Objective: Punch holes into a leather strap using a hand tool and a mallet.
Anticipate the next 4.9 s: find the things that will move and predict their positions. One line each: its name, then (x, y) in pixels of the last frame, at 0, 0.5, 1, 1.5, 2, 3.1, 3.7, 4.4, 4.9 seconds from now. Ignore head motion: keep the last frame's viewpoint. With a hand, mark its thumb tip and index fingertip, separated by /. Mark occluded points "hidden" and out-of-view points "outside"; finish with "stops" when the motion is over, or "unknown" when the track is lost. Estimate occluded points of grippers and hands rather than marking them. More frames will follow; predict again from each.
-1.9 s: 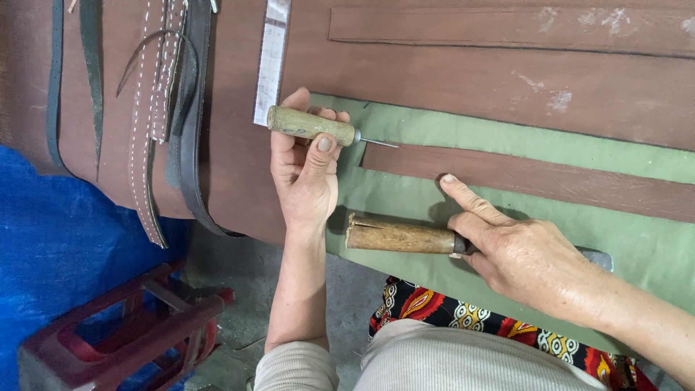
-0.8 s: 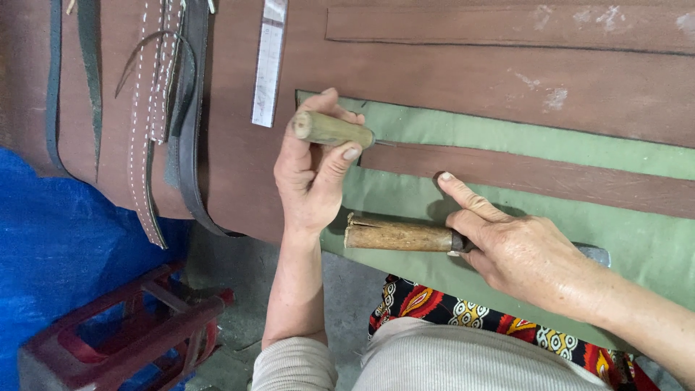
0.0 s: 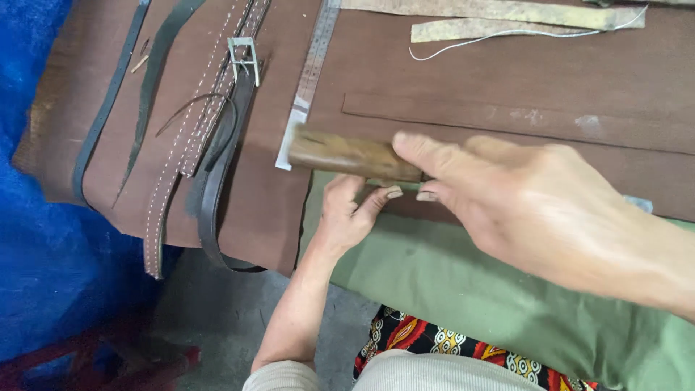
wooden-handled awl punch: (364, 171) (364, 171) (362, 134) (371, 135) (342, 152) (350, 163) stops
wooden-handled blade tool (mallet): (404, 164) (459, 196) (478, 209) (481, 208) (481, 208) (512, 197) stops
left hand: (395, 189)/(392, 180) (386, 184)/(372, 148) (350, 161)/(336, 171) (380, 124)/(344, 100) (338, 146)/(338, 135) (351, 165)/(343, 135) (352, 165)/(344, 135) (355, 166)/(345, 135) (360, 166)/(351, 137)
right hand: (434, 193)/(408, 138) (454, 227)/(471, 209) (469, 240)/(461, 224) (471, 237)/(458, 213) (471, 237)/(460, 212) (495, 224)/(492, 218) (495, 224)/(490, 217) (493, 226)/(479, 210) (496, 225)/(492, 219)

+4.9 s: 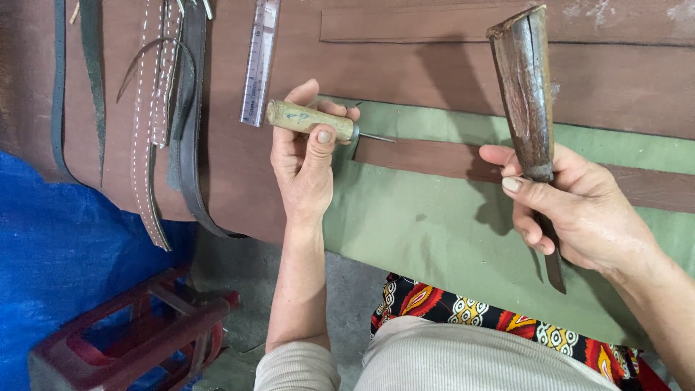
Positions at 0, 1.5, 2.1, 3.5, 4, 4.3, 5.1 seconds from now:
wooden-handled awl punch: (321, 124) (367, 117) hidden hidden hidden (329, 113) (303, 110)
wooden-handled blade tool (mallet): (533, 148) (450, 81) (393, 151) (358, 127) (454, 151) (485, 212) (483, 209)
left hand: (324, 129)/(313, 87) (400, 143)/(382, 117) (383, 139)/(382, 119) (386, 146)/(384, 142) (359, 151)/(362, 121) (356, 127)/(346, 124) (307, 110)/(298, 90)
right hand: (510, 183)/(506, 175) (531, 186)/outside (432, 187)/(396, 103) (406, 172)/(370, 100) (457, 197)/(455, 138) (507, 237)/(497, 207) (512, 232)/(499, 206)

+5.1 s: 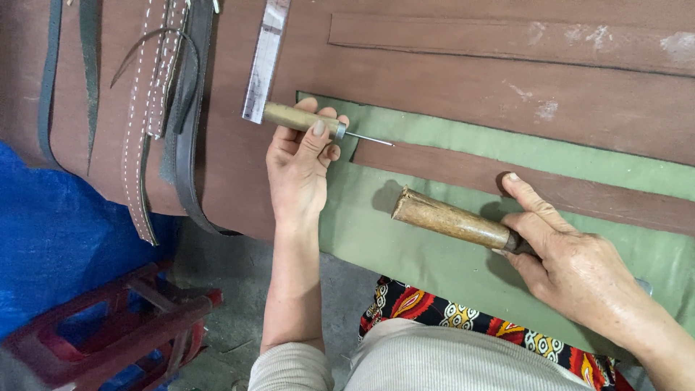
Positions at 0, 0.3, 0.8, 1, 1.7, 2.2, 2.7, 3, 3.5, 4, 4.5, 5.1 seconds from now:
wooden-handled awl punch: (317, 124) (276, 123) (323, 134) (324, 134) (326, 136) (328, 137) (335, 141) (357, 151) (385, 136) (383, 140) (332, 133) (299, 121)
wooden-handled blade tool (mallet): (491, 234) (494, 238) (491, 240) (492, 240) (493, 242) (493, 243) (496, 243) (499, 240) (504, 113) (414, 62) (489, 193) (562, 174)
left hand: (322, 125)/(312, 103) (278, 125)/(264, 105) (330, 142)/(311, 103) (331, 143)/(312, 103) (335, 145)/(316, 105) (338, 144)/(318, 106) (351, 151)/(332, 110) (381, 163)/(369, 130) (405, 159)/(394, 139) (399, 160)/(397, 125) (363, 143)/(345, 134) (304, 116)/(295, 113)
right hand: (519, 258)/(507, 231) (524, 261)/(512, 237) (522, 264)/(510, 238) (521, 264)/(510, 239) (523, 266)/(512, 241) (523, 269)/(511, 241) (526, 267)/(514, 241) (527, 265)/(512, 235) (539, 199)/(600, 37) (470, 146)/outside (499, 231)/(487, 181) (540, 208)/(535, 199)

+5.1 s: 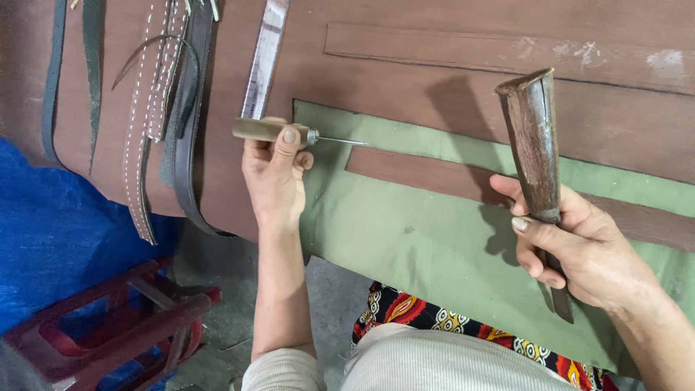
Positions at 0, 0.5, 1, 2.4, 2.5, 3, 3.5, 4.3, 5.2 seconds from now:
wooden-handled awl punch: (287, 134) (321, 143) (317, 143) (338, 151) (349, 153) (382, 146) (379, 148) (362, 145) (359, 136)
wooden-handled blade tool (mallet): (541, 190) (541, 193) (545, 190) (552, 191) (551, 191) (500, 171) (418, 106) (562, 190) (559, 195)
left hand: (290, 129)/(283, 125) (328, 147)/(316, 122) (321, 148)/(311, 119) (361, 162)/(346, 116) (374, 162)/(362, 120) (406, 166)/(385, 163) (402, 167)/(383, 161) (384, 162)/(364, 151) (389, 150)/(369, 140)
right hand: (520, 223)/(515, 214) (520, 225)/(514, 215) (525, 226)/(520, 213) (530, 227)/(525, 215) (529, 226)/(524, 214) (525, 228)/(529, 138) (494, 205)/(587, 70) (532, 214)/(530, 208) (535, 214)/(525, 200)

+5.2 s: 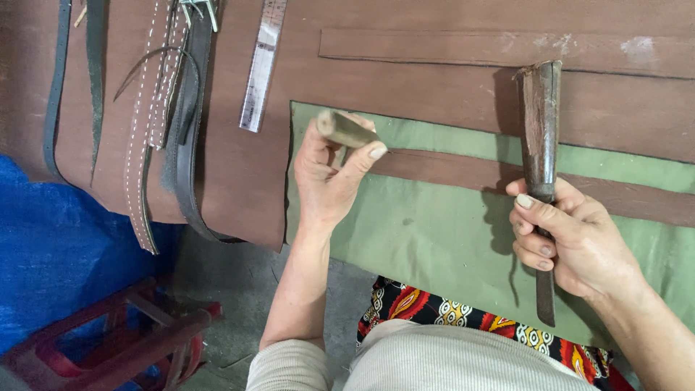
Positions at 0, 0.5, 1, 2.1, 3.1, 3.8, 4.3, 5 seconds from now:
wooden-handled awl punch: (351, 133) (339, 131) (325, 131) (312, 134) (313, 139) (317, 141) (347, 146) hidden
wooden-handled blade tool (mallet): (541, 182) (539, 183) (541, 182) (554, 181) (551, 182) (552, 182) (541, 180) (370, 138)
left hand: (379, 145)/(360, 136) (366, 148)/(351, 121) (344, 140)/(330, 112) (331, 137)/(312, 119) (340, 144)/(329, 123) (343, 147)/(335, 126) (384, 156)/(370, 138) (384, 159)/(373, 150)
right hand: (519, 202)/(510, 190) (520, 205)/(511, 193) (521, 203)/(512, 195) (536, 202)/(521, 189) (534, 203)/(518, 188) (536, 204)/(518, 189) (526, 211)/(514, 192) (421, 194)/(412, 67)

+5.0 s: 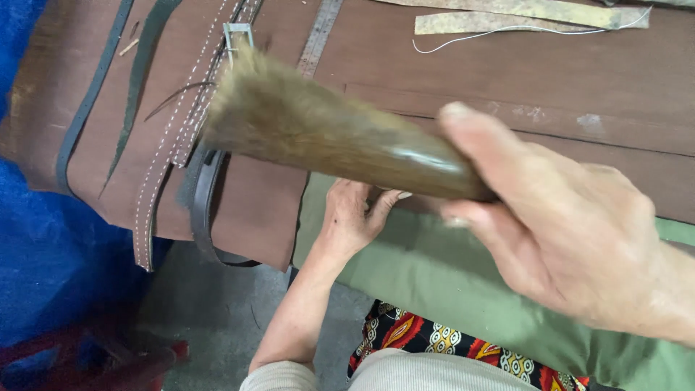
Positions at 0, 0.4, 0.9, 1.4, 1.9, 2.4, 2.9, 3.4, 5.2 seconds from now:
wooden-handled awl punch: hidden hidden (381, 170) (384, 179) (437, 175) (450, 162) (462, 151) (553, 161) (670, 244)
wooden-handled blade tool (mallet): (429, 163) (397, 188) (382, 145) (387, 144) (458, 146) (344, 194) (509, 118) (640, 141) (688, 311)
plain brown leather strap: (428, 205) (428, 205) (428, 205) (428, 205) (428, 205) (428, 205) (428, 205) (518, 164) (373, 213)
left hand: (403, 193)/(394, 185) (379, 192)/(399, 172) (391, 189)/(377, 187) (390, 194)/(393, 177) (360, 182)/(343, 166) (281, 222)/(264, 216) (367, 156)/(366, 156) (382, 153)/(381, 144) unknown
right hand: (465, 207)/(466, 117) (418, 221)/(411, 168) (383, 180)/(384, 123) (396, 197)/(408, 130) (465, 172)/(472, 167) (364, 217)/(370, 191) (489, 151)/(507, 143) (618, 157)/(611, 150) outside

